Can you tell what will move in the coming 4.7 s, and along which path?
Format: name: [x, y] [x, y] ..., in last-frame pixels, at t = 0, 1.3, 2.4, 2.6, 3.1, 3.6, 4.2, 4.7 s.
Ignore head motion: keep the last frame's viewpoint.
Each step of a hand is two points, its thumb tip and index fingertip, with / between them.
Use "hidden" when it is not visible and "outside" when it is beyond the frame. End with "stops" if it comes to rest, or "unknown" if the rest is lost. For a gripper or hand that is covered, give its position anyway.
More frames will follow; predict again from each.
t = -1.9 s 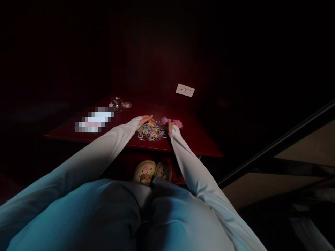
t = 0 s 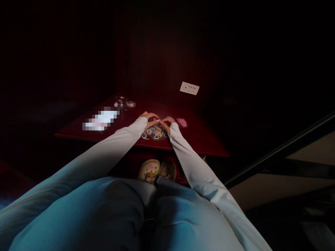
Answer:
small purple hair tie: [159, 121] [160, 121] [160, 121] [162, 121] [173, 121] hidden hidden hidden
right hand: [158, 119]/[159, 123] [163, 119]/[159, 125] [161, 120]/[160, 123] [165, 120]/[164, 122] [175, 119]/[175, 122] [168, 118]/[166, 119] [156, 122]/[157, 123] [161, 120]/[161, 121]

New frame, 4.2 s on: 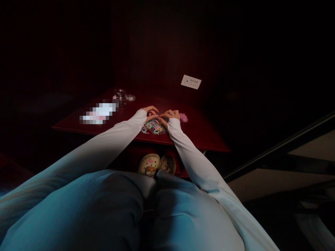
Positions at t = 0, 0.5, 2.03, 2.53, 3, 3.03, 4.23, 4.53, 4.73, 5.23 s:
right hand: [157, 116]/[158, 117] [161, 114]/[161, 116] [165, 121]/[159, 120] [164, 117]/[159, 115] [160, 115]/[156, 113] [160, 115]/[156, 113] [162, 118]/[161, 119] stops

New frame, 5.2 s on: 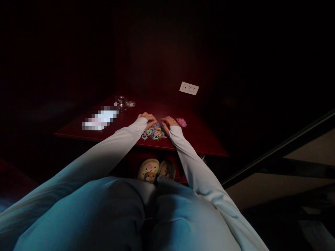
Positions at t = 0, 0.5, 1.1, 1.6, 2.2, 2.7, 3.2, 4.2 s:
small pink hair tie: hidden hidden [159, 126] [182, 123] hidden hidden hidden hidden
left hand: [156, 121]/[156, 124] [156, 121]/[156, 123] [156, 121]/[156, 123] [155, 119]/[156, 122] [149, 115]/[149, 119] [149, 118]/[148, 121] [150, 117]/[151, 120] [147, 118]/[145, 118]
right hand: [162, 123]/[159, 121] [160, 124]/[159, 124] [159, 125]/[159, 124] [182, 122]/[181, 123] [173, 124]/[173, 126] [159, 126]/[157, 128] [168, 121]/[164, 122] [160, 127]/[158, 126]

